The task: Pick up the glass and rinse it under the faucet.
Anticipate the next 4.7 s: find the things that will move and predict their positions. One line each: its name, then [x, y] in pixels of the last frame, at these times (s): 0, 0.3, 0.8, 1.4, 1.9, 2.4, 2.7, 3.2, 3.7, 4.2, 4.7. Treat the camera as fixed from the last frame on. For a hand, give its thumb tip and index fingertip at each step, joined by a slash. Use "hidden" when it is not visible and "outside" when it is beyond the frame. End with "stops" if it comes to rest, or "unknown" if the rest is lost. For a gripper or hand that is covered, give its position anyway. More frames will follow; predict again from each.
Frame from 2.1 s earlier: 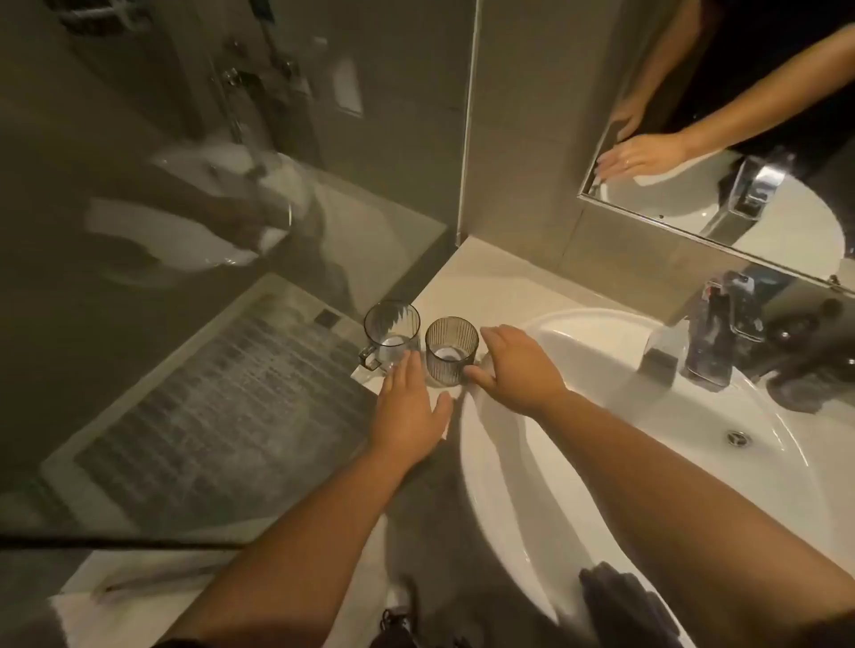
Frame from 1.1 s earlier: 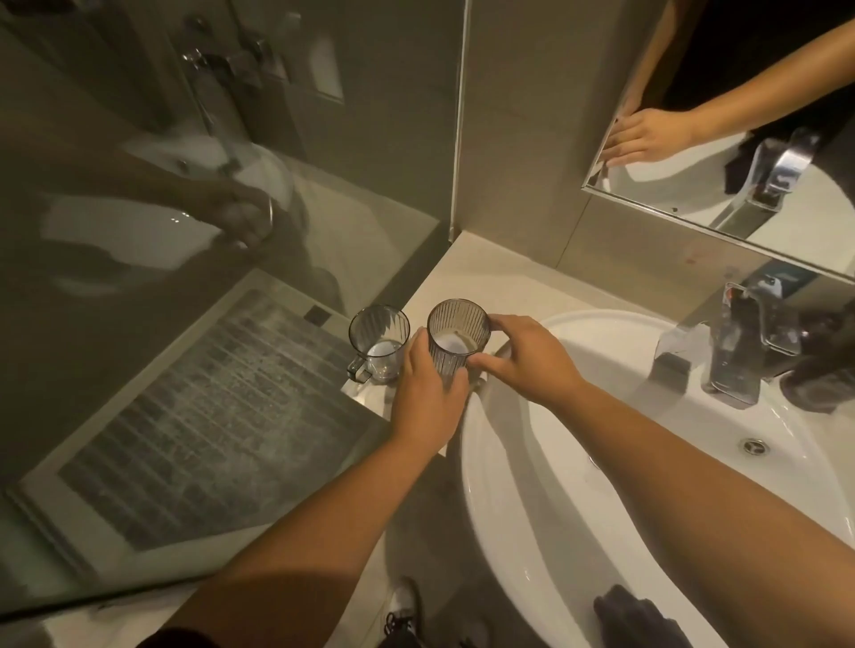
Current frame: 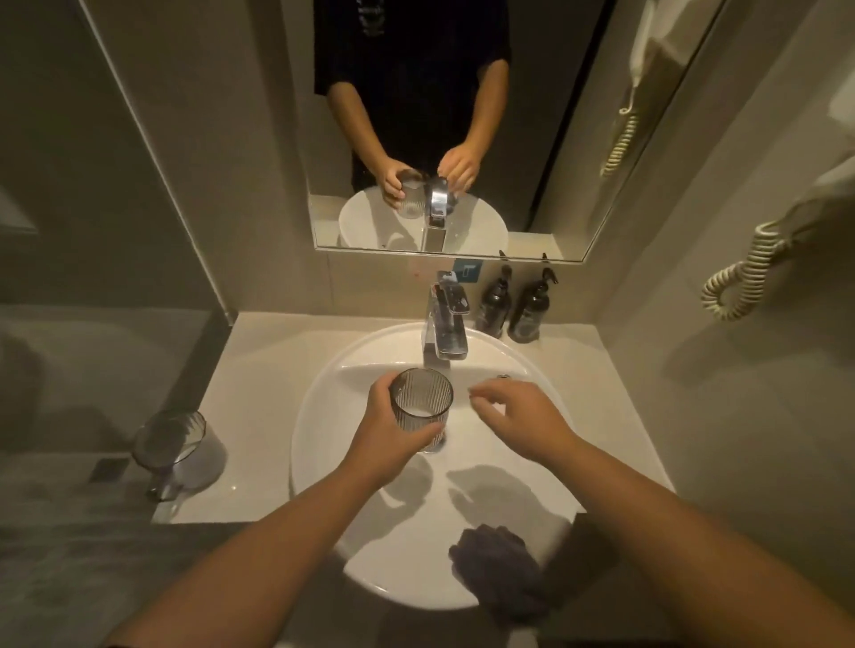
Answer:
ribbed glass tumbler: [422, 405] [432, 402] [449, 389] [442, 393] [447, 397] [444, 397] [447, 408] [440, 400] [439, 412] [436, 400] [447, 397]
left hand: [445, 426]/[406, 373] [452, 425]/[417, 375] [463, 415]/[437, 362] [461, 413]/[426, 371] [463, 419]/[433, 376] [458, 416]/[433, 378] [441, 394]/[449, 392] [416, 372]/[442, 381] [409, 385]/[448, 399] [407, 374]/[442, 387] [415, 366]/[449, 381]
right hand: [473, 401]/[461, 389] [449, 319]/[445, 286] [459, 291]/[439, 281] [462, 283]/[432, 270] [458, 284]/[431, 267] [457, 284]/[433, 267] [456, 284]/[430, 267] [466, 303]/[459, 257] [462, 374]/[468, 359] [453, 379]/[438, 376] [462, 374]/[463, 384]

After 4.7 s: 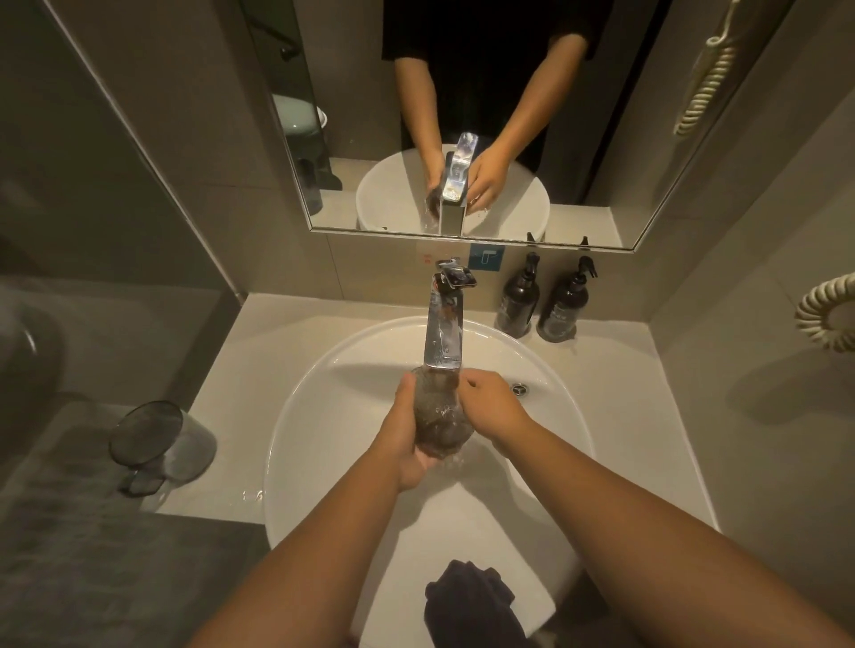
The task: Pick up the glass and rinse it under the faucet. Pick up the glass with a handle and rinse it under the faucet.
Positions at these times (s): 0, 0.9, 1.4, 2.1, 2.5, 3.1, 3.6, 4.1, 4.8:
ribbed glass tumbler: [441, 412] [383, 425] [370, 426] [313, 434] [242, 415] [250, 359] [267, 364] stops
glass mug with handle: [160, 444] [160, 444] [160, 444] [160, 444] [160, 444] [160, 444] [160, 444] [163, 441] [189, 437]
chrome faucet lever: [454, 274] [453, 293] stops
left hand: [407, 372]/[449, 390] [397, 431]/[373, 393] [367, 464]/[383, 399] [321, 470]/[316, 389] [248, 450]/[226, 376] [264, 381]/[240, 350] [279, 386]/[248, 364] [143, 487]/[125, 522] [137, 477]/[151, 485]
right hand: [461, 386]/[457, 401] [481, 346]/[461, 290] [444, 443]/[439, 412] [365, 482]/[387, 416] [255, 447]/[259, 376] [271, 375]/[259, 340] [290, 371]/[286, 345] [208, 427]/[211, 389] [166, 467]/[174, 423]

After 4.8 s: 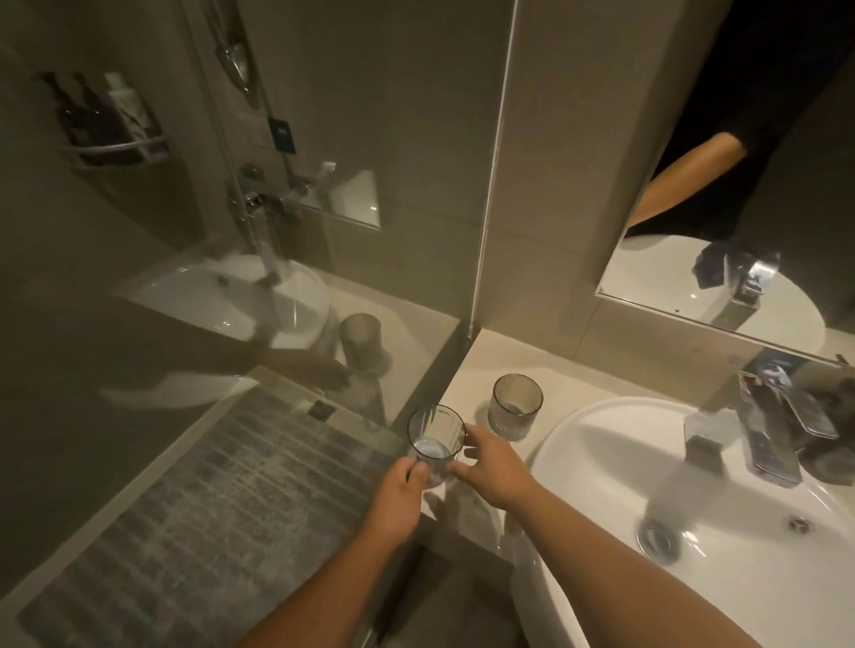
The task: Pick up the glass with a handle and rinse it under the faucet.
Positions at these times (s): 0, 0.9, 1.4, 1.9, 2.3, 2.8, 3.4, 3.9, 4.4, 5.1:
glass mug with handle: [437, 442] [694, 506] [699, 508] [708, 526] [695, 513] [707, 537] [705, 512] [598, 475] [683, 532] [695, 513]
chrome faucet lever: [799, 404] [782, 403] [772, 384] [770, 383] [772, 379] [770, 383] [772, 379] [787, 381] stops
left hand: [420, 465]/[430, 477] [695, 522]/[717, 552] [708, 533]/[728, 565] [715, 545]/[721, 575] [696, 526]/[706, 558] [700, 526]/[702, 563] [700, 504]/[707, 542] [652, 515]/[645, 516] [679, 506]/[687, 528] [667, 486]/[692, 500]
right hand: [447, 466]/[450, 428] [781, 443]/[777, 382] [798, 388]/[768, 371] [797, 392]/[763, 367] [799, 394]/[767, 372] [798, 395]/[765, 369] [804, 395]/[763, 367] [797, 402]/[797, 357] [789, 508]/[758, 517] [765, 496]/[747, 505]

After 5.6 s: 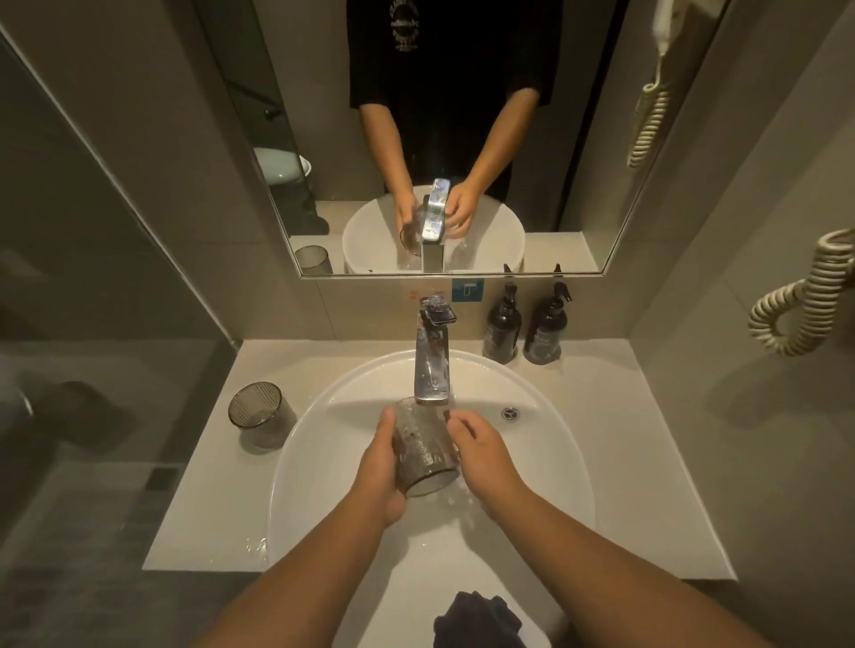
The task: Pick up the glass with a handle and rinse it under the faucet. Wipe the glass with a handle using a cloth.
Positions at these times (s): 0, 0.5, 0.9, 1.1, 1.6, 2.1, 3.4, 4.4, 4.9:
glass mug with handle: [425, 446] [428, 432] [410, 418] [398, 419] [373, 434] [373, 473] [181, 545] [201, 515] [201, 515]
chrome faucet lever: [437, 311] [437, 311] [437, 311] [435, 317] [438, 330] stops
left hand: [392, 409]/[427, 419] [399, 390]/[437, 412] [384, 385]/[418, 400] [385, 389]/[410, 402] [402, 467]/[364, 394] [369, 518]/[393, 439] [160, 587]/[133, 509] [158, 556]/[118, 523] outside/[423, 620]
right hand: [449, 421]/[438, 419] [450, 401]/[436, 415] [467, 315]/[460, 295] [446, 341]/[428, 308] [467, 393]/[446, 350] [501, 423]/[479, 407] [174, 607]/[176, 500] [274, 513]/[288, 466] outside/[503, 638]

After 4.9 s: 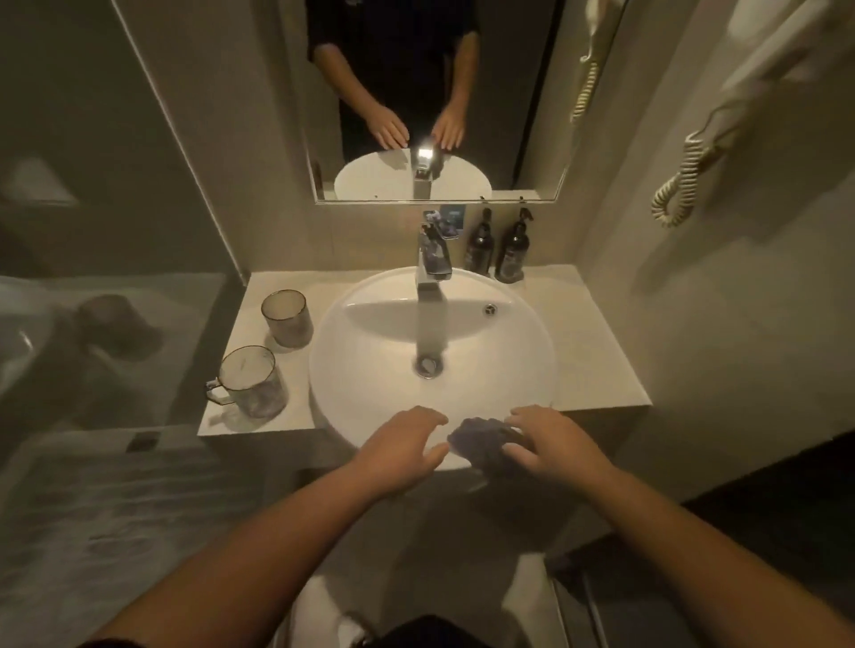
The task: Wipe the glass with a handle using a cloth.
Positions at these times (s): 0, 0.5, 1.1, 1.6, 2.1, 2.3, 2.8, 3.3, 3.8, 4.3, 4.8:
glass mug with handle: [251, 381] [251, 381] [251, 381] [251, 381] [251, 381] [254, 384] [260, 358] [258, 309] [248, 249] [249, 244] [254, 221]
dark cloth: [486, 445] [482, 451] [467, 456] [367, 383] [270, 343] [271, 372] [274, 382] [255, 329] [272, 277] [273, 271] [278, 246]
left hand: [448, 441]/[447, 413] [474, 452]/[473, 423] [456, 472]/[458, 437] [213, 424]/[210, 418] [212, 381]/[224, 388] [220, 388]/[228, 393] [233, 371]/[226, 382] [189, 266]/[253, 287] [184, 209]/[211, 207] [185, 185]/[237, 208] [221, 205]/[231, 184]
right hand: [502, 447]/[501, 423] [503, 489]/[491, 443] [484, 476]/[487, 454] [377, 383]/[358, 353] [273, 339]/[255, 326] [269, 367]/[252, 356] [254, 394]/[247, 378] [274, 337]/[235, 319] [261, 297]/[207, 248] [280, 268]/[223, 253] [247, 247]/[221, 218]

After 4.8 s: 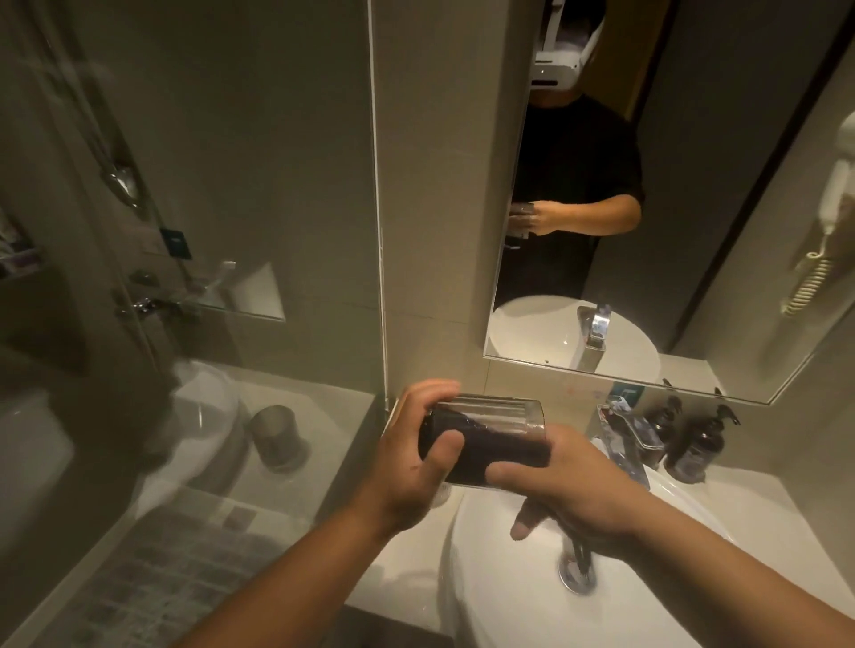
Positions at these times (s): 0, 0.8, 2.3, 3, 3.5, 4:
glass mug with handle: [484, 440] [484, 452] [504, 443] [476, 411] [479, 417] [491, 421]
dark cloth: [484, 450] [477, 460] [506, 451] [541, 432] [516, 410] [544, 423]
left hand: [462, 425]/[467, 393] [458, 434]/[459, 396] [471, 412]/[484, 390] [443, 394]/[489, 417] [448, 368]/[506, 385] [457, 379]/[503, 389]
right hand: [480, 481]/[459, 439] [484, 491]/[461, 450] [526, 480]/[488, 438] [509, 477]/[526, 439] [509, 429]/[522, 356] [550, 383]/[539, 350]

